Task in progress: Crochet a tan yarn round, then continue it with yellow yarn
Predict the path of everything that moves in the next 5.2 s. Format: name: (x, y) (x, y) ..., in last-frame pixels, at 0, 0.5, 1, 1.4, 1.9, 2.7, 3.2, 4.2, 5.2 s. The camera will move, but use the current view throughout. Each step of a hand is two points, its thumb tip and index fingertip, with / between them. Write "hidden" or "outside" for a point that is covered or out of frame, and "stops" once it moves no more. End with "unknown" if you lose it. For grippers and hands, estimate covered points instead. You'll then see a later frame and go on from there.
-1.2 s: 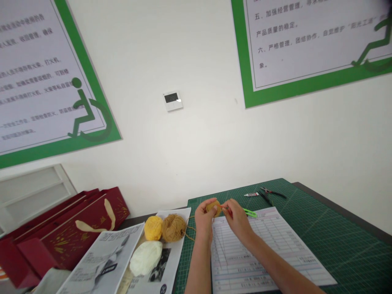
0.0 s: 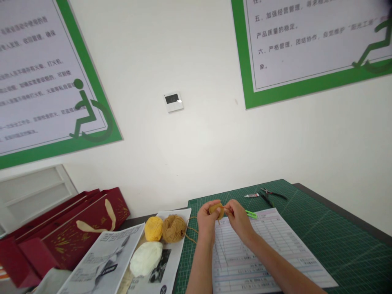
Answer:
tan crocheted round: (217, 211) (214, 209) (216, 210) (216, 211) (216, 211) (215, 210) (214, 208) (214, 202) (217, 208)
left hand: (221, 210)/(219, 202) (218, 208)/(215, 201) (220, 209)/(217, 202) (220, 209)/(218, 202) (220, 209)/(218, 202) (219, 207)/(216, 201) (217, 207)/(212, 202) (210, 206)/(215, 212) (216, 204)/(214, 198)

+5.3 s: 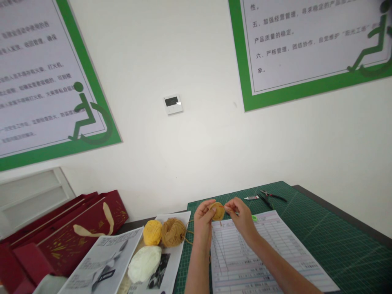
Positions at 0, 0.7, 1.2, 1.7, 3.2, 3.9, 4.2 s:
left hand: (217, 208)/(214, 202) (213, 206)/(214, 202) (218, 209)/(216, 202) (223, 213)/(221, 207) (219, 211)/(216, 205) stops
right hand: (226, 206)/(228, 210) (226, 208)/(225, 211) (226, 207)/(226, 210) (225, 211)/(226, 211) (222, 210)/(225, 215) (222, 213)/(223, 215) (222, 214)/(223, 217)

